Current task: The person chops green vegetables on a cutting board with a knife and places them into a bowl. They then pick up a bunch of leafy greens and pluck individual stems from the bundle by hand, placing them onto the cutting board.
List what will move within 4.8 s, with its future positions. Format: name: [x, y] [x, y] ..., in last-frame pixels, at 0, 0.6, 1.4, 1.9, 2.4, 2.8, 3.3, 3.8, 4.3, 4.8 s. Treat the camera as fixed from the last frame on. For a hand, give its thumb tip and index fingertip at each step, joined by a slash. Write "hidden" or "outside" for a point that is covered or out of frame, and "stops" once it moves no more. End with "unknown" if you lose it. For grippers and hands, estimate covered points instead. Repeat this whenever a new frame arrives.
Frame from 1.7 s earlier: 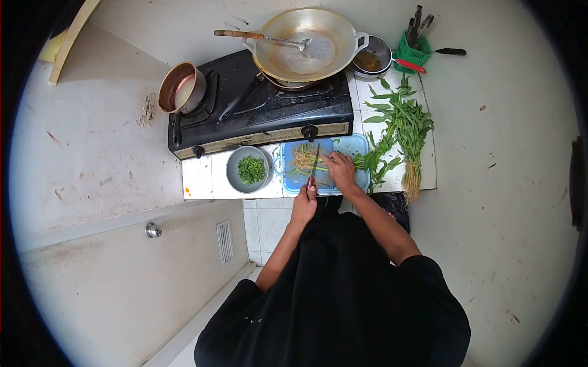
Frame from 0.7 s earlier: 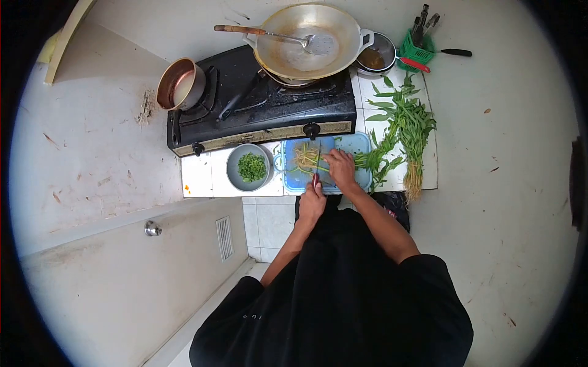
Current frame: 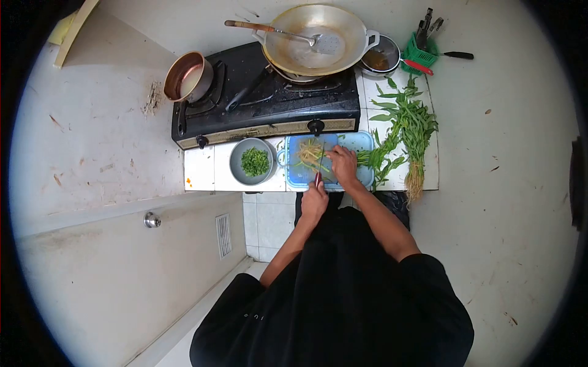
red-handled knife: [320, 165] [321, 164] [316, 161] [304, 164] [308, 163] [306, 163] [286, 160] [299, 154] [304, 147] [299, 141]
left hand: [321, 184]/[314, 188] [322, 182]/[315, 186] [316, 178]/[311, 182] [304, 180]/[301, 184] [306, 180]/[302, 182] [305, 180]/[303, 182] [289, 175]/[286, 181] [289, 170]/[283, 165] [289, 154]/[287, 145] [294, 145]/[288, 136]
right hand: [333, 155]/[327, 152] [333, 156]/[328, 153] [330, 154]/[329, 145] [337, 149]/[335, 146] [335, 146]/[333, 142] [331, 146]/[328, 141] [318, 145]/[318, 141] [346, 150]/[345, 141] [346, 159]/[345, 153] [347, 165]/[348, 160]

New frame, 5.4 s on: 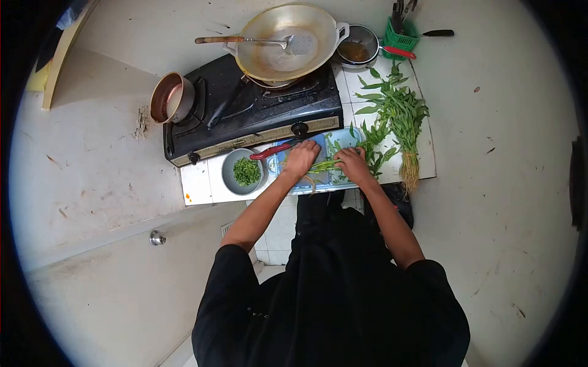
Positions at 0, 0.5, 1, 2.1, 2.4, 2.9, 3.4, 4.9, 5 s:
small bunch of leafy greens: [367, 154] [365, 152] [363, 154] [354, 148] [354, 148] [354, 148] [354, 148] [354, 148] [361, 147]
clump of root ends: [301, 169] [294, 166] [294, 168] [302, 152] [343, 169] [365, 209] [388, 218] hidden hidden
left hand: [312, 152]/[315, 147] [292, 156]/[293, 150] [306, 176]/[295, 154] [304, 154]/[302, 144] [341, 171]/[344, 163] [363, 208]/[367, 202] [389, 220]/[391, 214] [335, 163]/[339, 147] [341, 152]/[347, 137]
right hand: [338, 162]/[337, 157] [335, 159]/[336, 153] [329, 161]/[331, 152] [356, 149]/[357, 140] [355, 173]/[357, 163] [366, 212]/[368, 208] [387, 226]/[388, 223] [344, 179]/[348, 175] [345, 173]/[349, 169]

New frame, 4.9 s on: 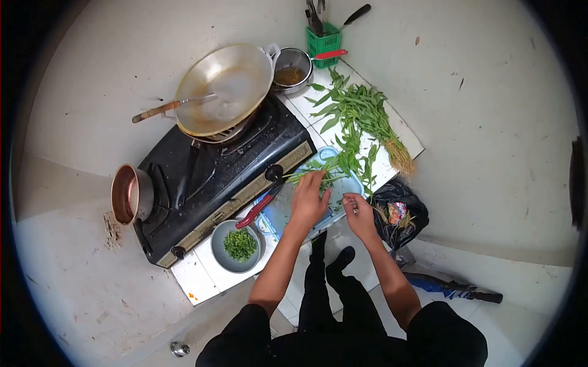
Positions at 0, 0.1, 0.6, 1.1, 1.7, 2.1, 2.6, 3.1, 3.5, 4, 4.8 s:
small bunch of leafy greens: [342, 163] [343, 161] [346, 144] [358, 118] [358, 130] stops
single leafy stem: hidden hidden hidden hidden hidden hidden [374, 136] [394, 102] [387, 112] [375, 140] [345, 174]
left hand: [328, 188]/[324, 169] [328, 174]/[326, 155] [329, 164]/[324, 158] [366, 135]/[362, 131] [363, 150]/[359, 148] [364, 141]/[365, 140] [357, 151]/[356, 148] [361, 141]/[359, 137] [364, 114]/[374, 121] [377, 121]/[386, 123] [336, 157]/[349, 158]
right hand: [345, 200]/[345, 194] [343, 193]/[344, 188] [371, 191]/[379, 185] [368, 182]/[373, 177] [370, 162]/[373, 152] [379, 157]/[378, 155] [376, 145]/[379, 142] [402, 111]/[401, 108] [395, 121]/[393, 120] [375, 152]/[375, 145] [351, 187]/[344, 190]

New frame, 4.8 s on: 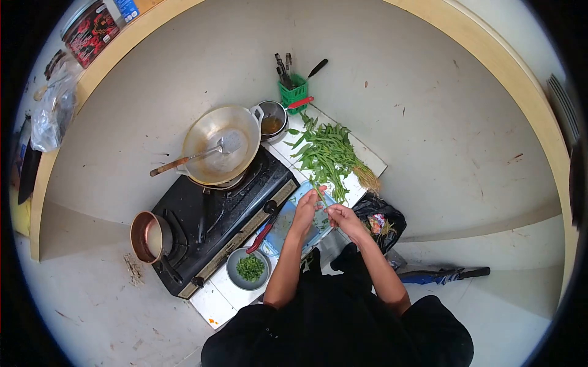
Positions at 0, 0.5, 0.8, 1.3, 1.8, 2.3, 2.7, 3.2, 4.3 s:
single leafy stem: [322, 199] [320, 207] [321, 215] [323, 212] [319, 208] [319, 208] [325, 208] [325, 211] [326, 223]
left hand: [314, 188]/[324, 187] [324, 207]/[323, 214] [321, 209]/[319, 215] [299, 198]/[301, 204] [316, 198]/[317, 202] [313, 198]/[313, 203] [302, 189]/[300, 191] [319, 196]/[319, 201] [318, 197]/[319, 200]
right hand: [329, 207]/[324, 211] [325, 216]/[325, 214] [325, 215]/[323, 218] [327, 215]/[328, 217] [324, 215]/[327, 212] [320, 209]/[322, 211] [326, 212]/[329, 213] [332, 216]/[336, 215] [332, 232]/[335, 230]

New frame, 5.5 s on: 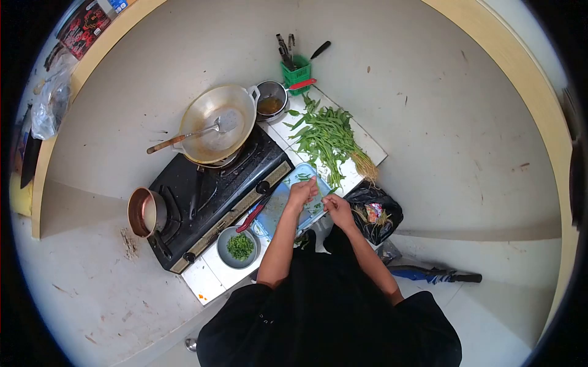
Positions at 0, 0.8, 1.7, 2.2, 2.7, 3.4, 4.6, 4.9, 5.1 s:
left hand: [314, 175]/[316, 183] [296, 172]/[302, 177] [310, 177]/[316, 182] [298, 171]/[302, 180] [315, 177]/[317, 184] [294, 173]/[295, 180] [312, 186]/[319, 187] [313, 185]/[317, 188] [313, 188]/[314, 189]
right hand: [324, 198]/[323, 200] [325, 189]/[323, 192] [326, 197]/[322, 203] [324, 205]/[322, 209] [321, 205]/[322, 206] [326, 199]/[323, 203] [334, 191]/[328, 194] [335, 190]/[329, 193] [330, 194]/[325, 198]

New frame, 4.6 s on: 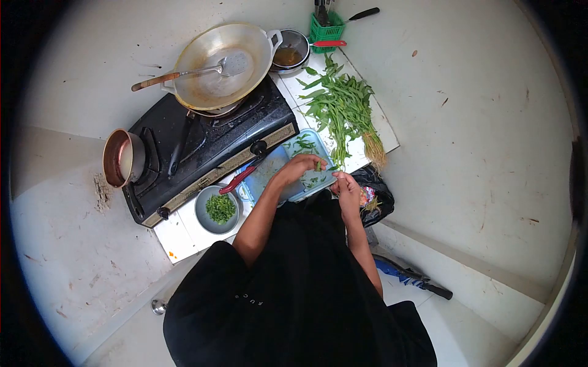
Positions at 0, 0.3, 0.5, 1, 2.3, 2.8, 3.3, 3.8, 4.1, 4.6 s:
single leafy stem: [330, 172] [330, 173] [328, 174] [339, 180] [355, 191] [363, 178] [398, 180] [361, 180] [360, 160] [350, 154]
thin green stalk: hidden hidden hidden hidden hidden hidden hidden hidden [296, 181] [273, 170]
left hand: [317, 161]/[323, 162] [317, 159]/[321, 163] [316, 161]/[317, 162] [302, 140]/[302, 133] [330, 185]/[332, 184] [318, 171]/[319, 172] [304, 153]/[304, 148] [343, 193]/[344, 195] [307, 177]/[306, 180] [256, 185]/[248, 177]
right hand: [341, 172]/[332, 173] [342, 172]/[334, 173] [336, 175]/[328, 178] [348, 173]/[338, 174] [389, 160]/[384, 158] [411, 161]/[407, 158] [422, 163]/[420, 160] [389, 156]/[386, 149] [377, 154]/[368, 147] [347, 151]/[352, 148]

